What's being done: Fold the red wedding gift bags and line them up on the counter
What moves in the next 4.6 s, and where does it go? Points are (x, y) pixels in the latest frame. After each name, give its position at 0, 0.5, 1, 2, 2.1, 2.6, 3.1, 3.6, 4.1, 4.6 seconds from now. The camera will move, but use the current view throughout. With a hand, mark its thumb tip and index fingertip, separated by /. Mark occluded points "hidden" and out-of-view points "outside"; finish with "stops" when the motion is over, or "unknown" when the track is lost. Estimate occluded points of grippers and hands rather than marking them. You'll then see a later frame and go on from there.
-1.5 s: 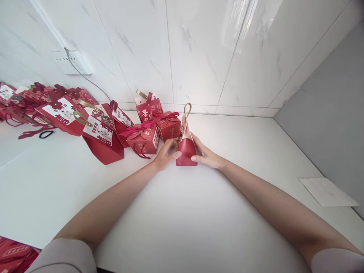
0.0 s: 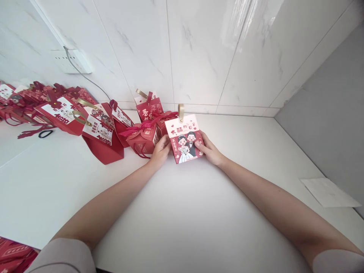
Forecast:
red wedding gift bag with cartoon couple and gold loop: (185, 141) (185, 144) (186, 143) (185, 142) (185, 142) (185, 142) (199, 146) (197, 145) (192, 145) (191, 144)
left hand: (175, 142)/(177, 136) (172, 141)/(178, 135) (173, 142)/(179, 136) (172, 139)/(178, 135) (171, 139)/(178, 135) (170, 139)/(178, 134) (182, 154)/(181, 131) (183, 149)/(187, 140) (184, 154)/(178, 150) (184, 152)/(179, 150)
right hand: (196, 143)/(194, 128) (195, 143)/(189, 137) stops

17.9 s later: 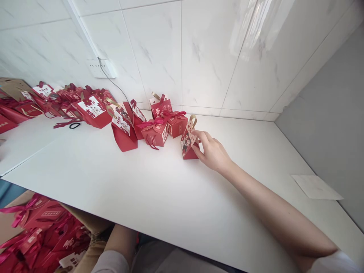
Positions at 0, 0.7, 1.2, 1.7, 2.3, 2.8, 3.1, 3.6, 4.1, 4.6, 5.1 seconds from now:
red wedding gift bag with cartoon couple and gold loop: (190, 143) (191, 142) (185, 146) (184, 140) (183, 142) (182, 139) (187, 138) (186, 144) (187, 144) (188, 141) (186, 135)
right hand: (196, 146)/(192, 134) (193, 151)/(196, 135) (198, 145)/(192, 143) (197, 144)/(198, 146) (196, 143)/(192, 145) (189, 155)/(192, 144) (191, 153)/(196, 136) (191, 156)/(202, 135) (191, 154)/(192, 144) (191, 157)/(187, 147) (196, 151)/(200, 135)

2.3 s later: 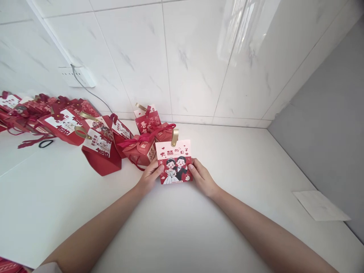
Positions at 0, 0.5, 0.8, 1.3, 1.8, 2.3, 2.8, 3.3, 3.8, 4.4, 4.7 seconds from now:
red wedding gift bag with cartoon couple and gold loop: (175, 163) (174, 159) (179, 158) (179, 165) (180, 164) (181, 162) (178, 154) (183, 162) (183, 162) (181, 160) (181, 159)
left hand: (163, 165)/(169, 161) (162, 161)/(167, 156) (162, 170)/(168, 155) (169, 176)/(170, 176) (175, 174)/(175, 163) (169, 174)/(176, 164) (169, 168)/(166, 158) (172, 172)/(170, 170) (173, 173)/(166, 171) (176, 180)/(172, 181) (176, 180)/(171, 181)
right hand: (190, 165)/(185, 165) (183, 180)/(185, 164) (184, 177)/(190, 154) (185, 181)/(196, 154) (185, 177)/(186, 164) (185, 181)/(180, 169) (190, 173)/(194, 155) (195, 163)/(191, 159) (195, 167)/(198, 166) (188, 173)/(192, 178) (189, 173)/(192, 178)

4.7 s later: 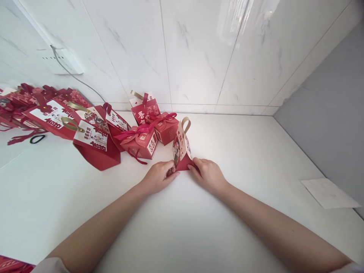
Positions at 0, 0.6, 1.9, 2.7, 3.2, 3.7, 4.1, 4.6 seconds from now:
red wedding gift bag with cartoon couple and gold loop: (183, 151) (183, 151) (181, 154) (180, 159) (180, 161) (178, 160) (179, 171) (178, 173)
left hand: (178, 173)/(173, 174) (178, 173)/(172, 174) (171, 161)/(172, 150) (164, 155)/(161, 140) (167, 156)/(166, 134) (159, 149)/(165, 138) (156, 143)/(172, 137) (180, 160)/(162, 162)
right hand: (191, 166)/(195, 171) (191, 166)/(198, 173) (192, 162)/(202, 139) (196, 159)/(192, 158) (196, 161)/(193, 161) (196, 160)/(194, 161) (203, 138)/(196, 130) (191, 150)/(190, 154)

